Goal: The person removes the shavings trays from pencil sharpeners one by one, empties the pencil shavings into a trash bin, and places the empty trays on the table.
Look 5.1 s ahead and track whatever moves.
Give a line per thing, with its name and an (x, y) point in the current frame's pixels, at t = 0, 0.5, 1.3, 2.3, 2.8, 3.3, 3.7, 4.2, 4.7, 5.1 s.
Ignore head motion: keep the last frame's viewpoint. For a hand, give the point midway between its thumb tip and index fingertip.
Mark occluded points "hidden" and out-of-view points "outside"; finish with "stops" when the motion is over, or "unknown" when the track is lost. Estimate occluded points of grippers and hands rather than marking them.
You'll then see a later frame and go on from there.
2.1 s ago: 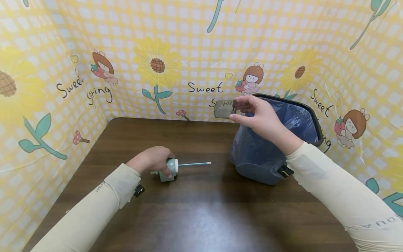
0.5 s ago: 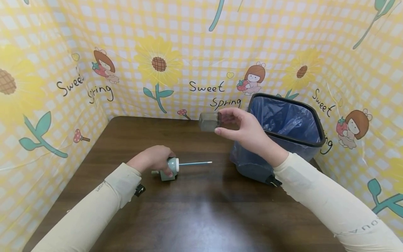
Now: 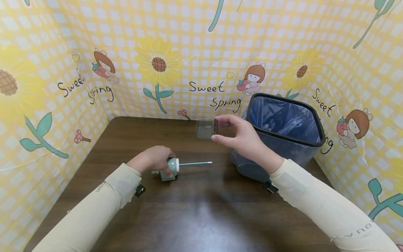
translucent gray shavings tray: (207, 129) (207, 130) (205, 138) (204, 149) (203, 154) (202, 157) (202, 159) (200, 163) (200, 166) (199, 169)
right hand: (207, 128) (207, 130) (206, 137) (204, 149) (203, 154) (202, 156) (201, 159) (199, 162) (199, 165) (197, 167)

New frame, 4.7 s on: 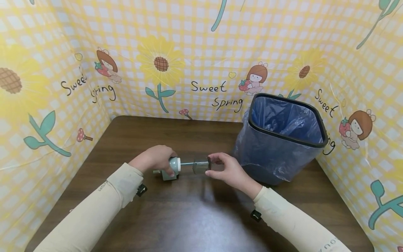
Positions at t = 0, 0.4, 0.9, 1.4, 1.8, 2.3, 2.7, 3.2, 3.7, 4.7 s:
translucent gray shavings tray: (201, 166) (200, 168) (200, 171) (201, 174) (201, 176) (202, 177) stops
right hand: (200, 165) (199, 167) (198, 170) (198, 172) (198, 174) (199, 174) stops

